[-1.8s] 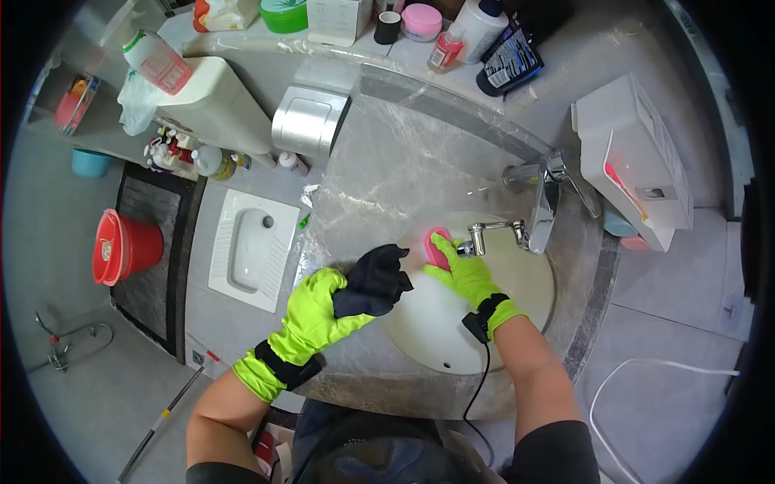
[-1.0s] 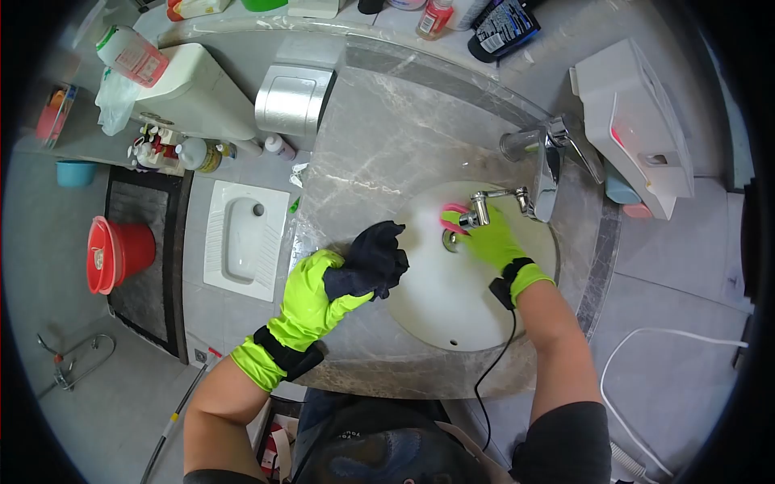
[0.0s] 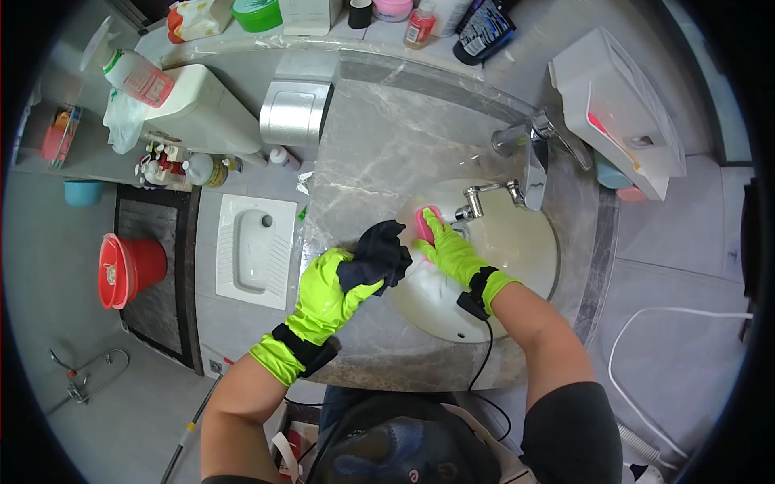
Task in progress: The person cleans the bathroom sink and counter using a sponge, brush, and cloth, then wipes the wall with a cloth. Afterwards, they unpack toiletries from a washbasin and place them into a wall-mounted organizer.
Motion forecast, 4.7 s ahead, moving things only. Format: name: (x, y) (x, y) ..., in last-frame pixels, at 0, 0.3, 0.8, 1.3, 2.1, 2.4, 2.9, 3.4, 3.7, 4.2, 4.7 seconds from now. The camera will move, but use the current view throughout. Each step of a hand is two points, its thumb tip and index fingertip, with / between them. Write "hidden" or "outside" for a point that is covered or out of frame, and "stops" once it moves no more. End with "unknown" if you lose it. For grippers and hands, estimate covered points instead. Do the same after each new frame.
pink scrub brush: (427, 225) (447, 319) (394, 259) (493, 215) (518, 261) (515, 264) (505, 245) (494, 225) (497, 250) (535, 276) (517, 269)
dark cleaning cloth: (377, 258) (378, 260) (365, 289) (365, 284) (389, 319) stops
chrome swivel faucet extender: (480, 196) (480, 196) (480, 196) (480, 196) (486, 187) (490, 201) (490, 201) (503, 190) (496, 205) (503, 224) (510, 224)
left hand: (383, 280)/(376, 274) (377, 276)/(372, 268) (357, 312)/(341, 291) (356, 303)/(311, 264) (469, 191)/(450, 181) (587, 200)/(580, 195) (571, 137)/(582, 140) (490, 178)/(472, 168) (480, 208)/(488, 220) (498, 230)/(506, 226) (514, 274)/(518, 251)
right hand: (418, 244)/(428, 211) (444, 329)/(437, 295) (394, 275)/(396, 243) (510, 203)/(496, 207) (526, 265)/(519, 242) (518, 270)/(523, 242) (512, 254)/(493, 232) (511, 220)/(493, 212) (509, 237)/(490, 239) (528, 282)/(536, 258) (497, 295)/(511, 254)

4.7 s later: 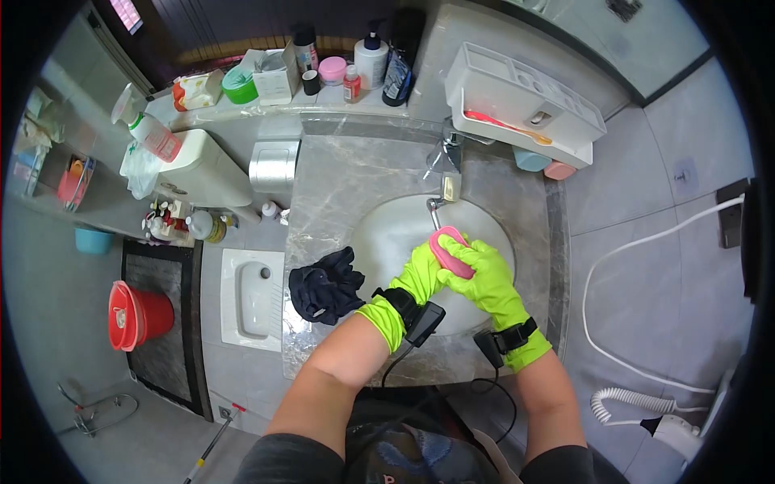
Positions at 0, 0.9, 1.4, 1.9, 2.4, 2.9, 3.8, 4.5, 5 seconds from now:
pink scrub brush: (451, 250) (464, 240) (439, 264) (435, 268) (445, 243) (484, 260) (439, 246) (448, 264) (530, 311)
dark cleaning cloth: (326, 287) (326, 287) (326, 287) (326, 287) (326, 287) (362, 277) (432, 255) (437, 235) (431, 267)
chrome swivel faucet extender: (435, 215) (431, 213) (440, 216) (450, 232) (434, 224) stops
left hand: (461, 262)/(462, 244) (411, 216)/(428, 222) (449, 223)/(457, 239) (446, 204)/(446, 198) (406, 215)/(418, 220) (360, 293)/(358, 265) (406, 233)/(424, 239) (421, 227)/(435, 232) (414, 231)/(427, 245)
right hand: (439, 276)/(442, 238) (469, 241)/(470, 228) (456, 241)/(441, 234) (442, 247)/(432, 242) (433, 264)/(442, 240) (490, 269)/(492, 251) (449, 244)/(437, 238) (442, 279)/(459, 240) (524, 319)/(550, 290)

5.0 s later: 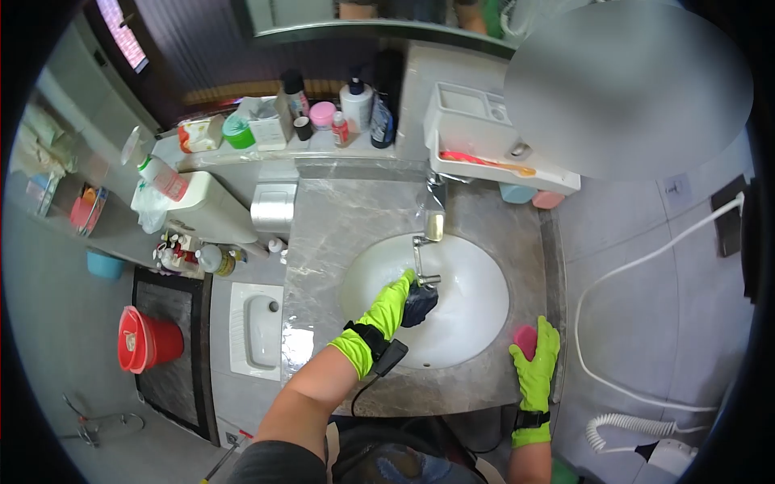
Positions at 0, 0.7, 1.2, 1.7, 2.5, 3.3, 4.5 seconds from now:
dark cleaning cloth: (419, 304) (418, 280) (435, 300) (433, 294) (434, 295) (415, 320) (425, 337)
chrome faucet lever: (455, 178) (455, 178) (455, 178) (446, 191) (453, 192) stops
left hand: (407, 268)/(419, 282) (426, 271)/(432, 279) (425, 267)/(442, 271) (426, 273)/(428, 276) (438, 271)/(434, 279) (404, 280)/(414, 301) (454, 349)/(453, 335)
right hand: (517, 350)/(541, 320) (430, 281)/(426, 272) (441, 286)/(442, 268) (454, 214)/(458, 173) (458, 218)/(464, 178) (463, 273)/(469, 246) (407, 318)/(397, 317)

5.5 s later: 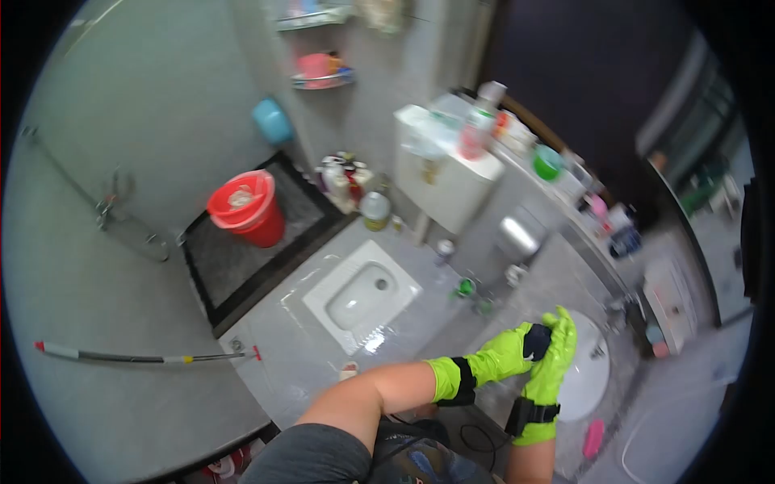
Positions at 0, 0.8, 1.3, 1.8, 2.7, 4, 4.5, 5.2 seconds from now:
dark cleaning cloth: (536, 342) (360, 205) (333, 236) (301, 239) hidden (541, 430) stops
red plastic washbasin: (241, 198) (241, 198) (238, 198) (237, 193) (315, 276) (535, 320) (530, 315) (528, 317)
red and white toothpaste tube: hidden hidden (245, 197) (245, 197) (359, 291) (524, 321) (507, 297) (719, 302)
small white plastic basket: hidden (244, 202) (244, 202) (238, 192) (273, 275) (510, 321) stops
left hand: (533, 360)/(537, 328) (239, 244)/(248, 256) (235, 223)/(232, 220) (221, 212)/(221, 211) (240, 264)/(255, 254) (495, 312)/(499, 305) (496, 309)/(493, 305) (492, 297)/(487, 292)
right hand: (556, 324)/(558, 311) (355, 182)/(340, 190) (331, 213)/(337, 213) (295, 222)/(307, 221) (338, 350)/(349, 336) (601, 394)/(611, 387) (541, 322)/(547, 301) (722, 309)/(724, 301)

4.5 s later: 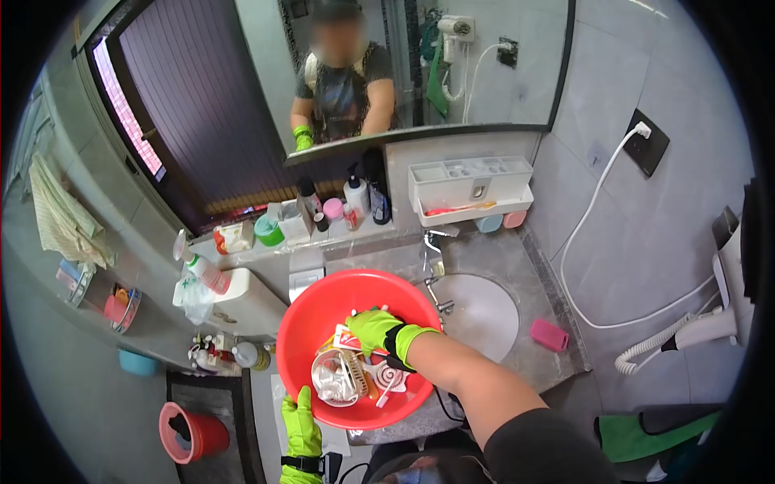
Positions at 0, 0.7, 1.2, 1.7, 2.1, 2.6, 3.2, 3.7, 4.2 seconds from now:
red and white toothpaste tube: (352, 338) (504, 130) (464, 142) (455, 139) (441, 129) (437, 153) stops
small white plastic basket: (339, 376) (339, 376) (339, 376) (339, 376) (339, 376) (339, 376) (339, 376) (393, 326) (547, 285)
left hand: (307, 390)/(305, 386) (301, 381)/(298, 380) (301, 382)/(291, 385) (301, 380)/(294, 380) (303, 379)/(294, 376) (302, 375)/(293, 373) (304, 375)/(288, 369) (391, 357)/(366, 309) (542, 294)/(535, 275)
right hand: (367, 347)/(356, 328) (515, 131)/(512, 120) (473, 133)/(466, 122) (460, 130)/(452, 124) (450, 117)/(442, 108) (445, 153)/(444, 142) (353, 380)/(353, 371) (432, 353)/(426, 333) (583, 317)/(589, 295)

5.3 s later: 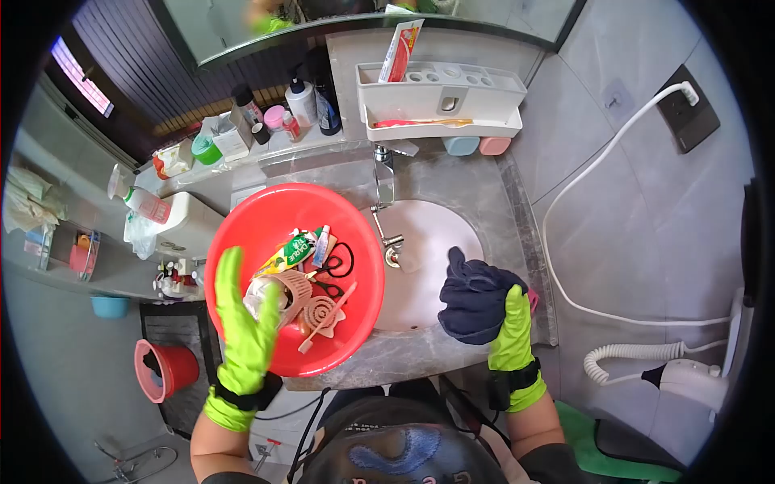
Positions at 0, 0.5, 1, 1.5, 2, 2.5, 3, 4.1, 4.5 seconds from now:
dark cleaning cloth: (477, 299) (436, 311) (485, 288) (614, 250) (601, 88) (556, 127) (633, 17) hidden (579, 107)
left hand: (274, 292)/(238, 255) (413, 249)/(475, 270) (499, 249)/(507, 261) (591, 218)/(589, 207) (640, 113)/(608, 87) (592, 132)/(566, 113) (662, 58)/(626, 18) unknown
right hand: (507, 288)/(482, 274) (421, 340)/(424, 291) (529, 257)/(502, 258) (625, 319)/(635, 283) (607, 320)/(626, 297) (586, 316)/(606, 290) (591, 318)/(616, 294) stops

